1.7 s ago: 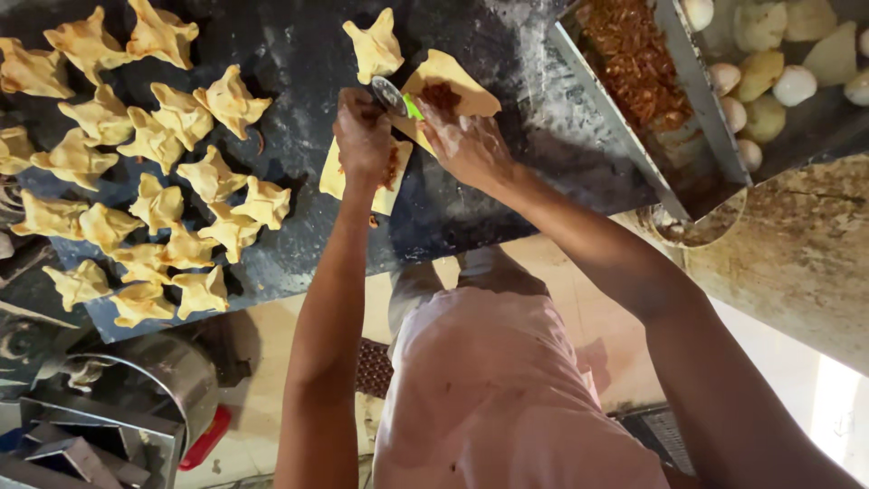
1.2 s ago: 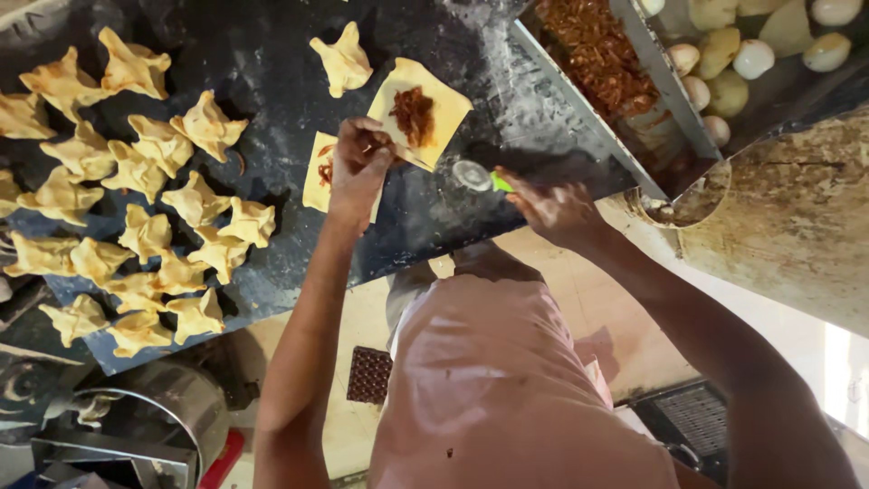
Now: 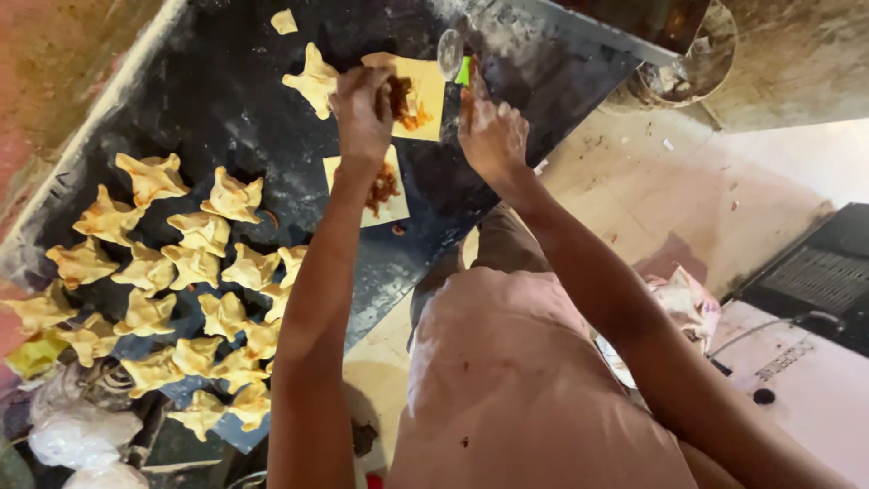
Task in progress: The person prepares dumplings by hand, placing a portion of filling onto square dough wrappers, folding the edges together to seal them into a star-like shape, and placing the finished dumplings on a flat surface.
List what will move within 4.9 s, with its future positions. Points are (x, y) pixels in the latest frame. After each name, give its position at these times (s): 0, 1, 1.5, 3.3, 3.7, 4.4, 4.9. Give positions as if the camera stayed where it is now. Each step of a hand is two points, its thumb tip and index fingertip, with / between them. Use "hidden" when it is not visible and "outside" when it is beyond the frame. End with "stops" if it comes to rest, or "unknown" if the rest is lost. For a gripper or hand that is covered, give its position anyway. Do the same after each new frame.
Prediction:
green-handled wheel cutter: (462, 68) (419, 3) (385, 9) (488, 53) stops
pale dough scraps: hidden hidden hidden (352, 10) (377, 77) (398, 71) (367, 88)
left hand: (382, 95)/(386, 71) (338, 149)/(335, 128) (339, 165)/(334, 140) (351, 113)/(349, 100) (363, 114)/(364, 102) (374, 66)/(384, 30) (354, 92)/(356, 75)
right hand: (466, 100)/(479, 61) (452, 28)/outside (412, 26)/(379, 4) (364, 8)/outside (413, 85)/(382, 92) (408, 116)/(384, 112) (403, 112)/(376, 87)

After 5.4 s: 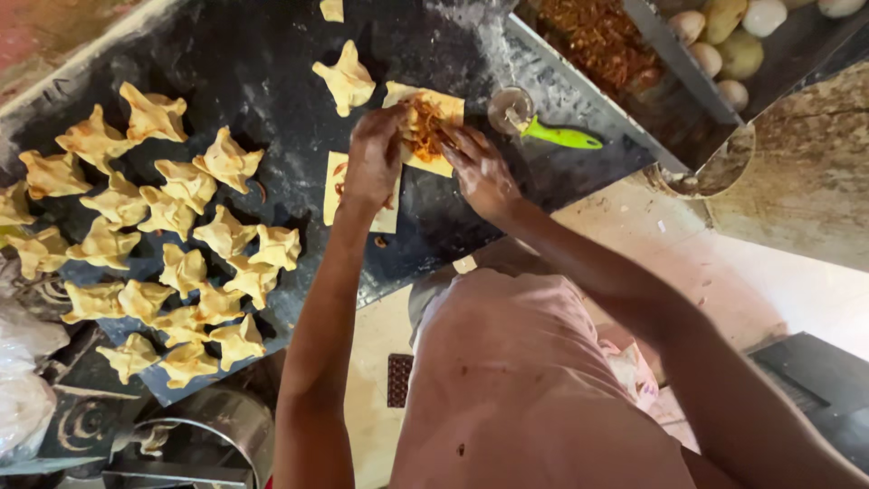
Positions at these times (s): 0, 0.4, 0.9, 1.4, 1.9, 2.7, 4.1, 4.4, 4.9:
square dough wrapper with filling: (424, 128) (424, 128) (424, 126) (506, 129) (572, 105) (548, 128) (291, 243) (297, 245) (329, 228)
pale dough scraps: (410, 120) (411, 115) (420, 115) (465, 115) (509, 107) (499, 132) hidden hidden hidden
left hand: (389, 133)/(401, 109) (390, 143)/(398, 114) (402, 124)/(383, 110) (409, 120)/(418, 103) (451, 74)/(515, 54) (454, 106)/(502, 87) (323, 209)/(301, 153) (321, 220)/(318, 178) (352, 208)/(352, 178)
right hand: (458, 158)/(431, 126) (423, 145)/(414, 132) (457, 115)/(462, 100) (519, 110)/(534, 55) outside (561, 128)/(536, 121) (358, 277)/(338, 218) (344, 217)/(327, 207) (371, 198)/(371, 175)

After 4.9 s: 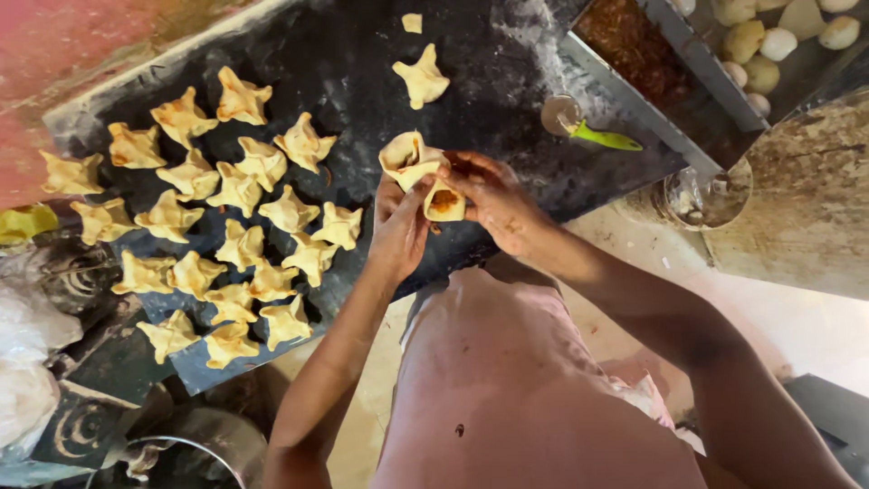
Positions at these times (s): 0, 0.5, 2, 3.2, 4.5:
square dough wrapper with filling: (422, 177) (470, 168) (532, 131) (505, 136) (381, 149)
left hand: (427, 178)/(427, 155) (473, 181)/(472, 155) (519, 134)/(507, 100) (485, 148)/(457, 129) (380, 151)/(370, 118)
right hand: (445, 171)/(441, 156) (462, 112)/(456, 91) (548, 129)/(515, 116) (514, 148)/(511, 134) (428, 172)/(415, 137)

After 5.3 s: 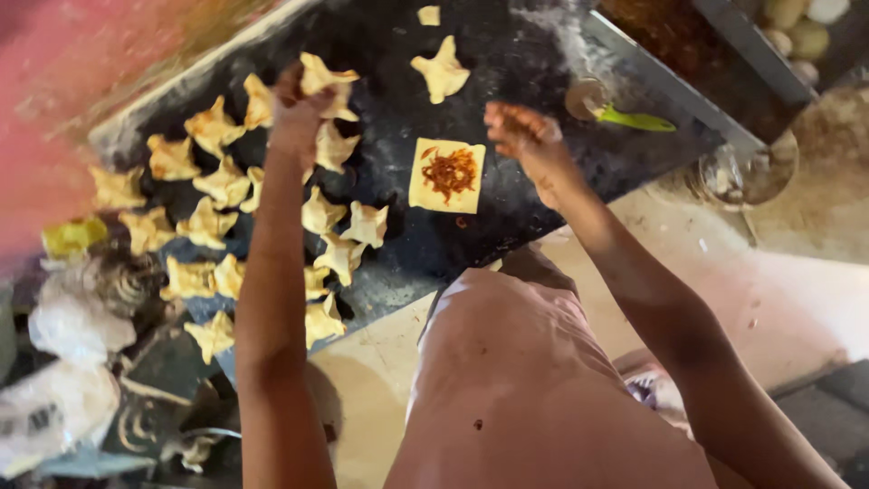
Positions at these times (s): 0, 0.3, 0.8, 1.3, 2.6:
square dough wrapper with filling: (326, 84) (297, 73) (312, 75) stops
square dough wrapper with filling: (447, 175) (447, 175) (456, 180) (461, 154) (489, 119)
left hand: (327, 95)/(304, 70) (298, 87)/(265, 48) (434, 165)/(427, 155) (392, 152)/(421, 135) (447, 151)/(440, 137)
right hand: (498, 118)/(493, 101) (481, 171)/(485, 160) (474, 176)/(479, 154) (450, 145)/(429, 95) (503, 163)/(487, 143)

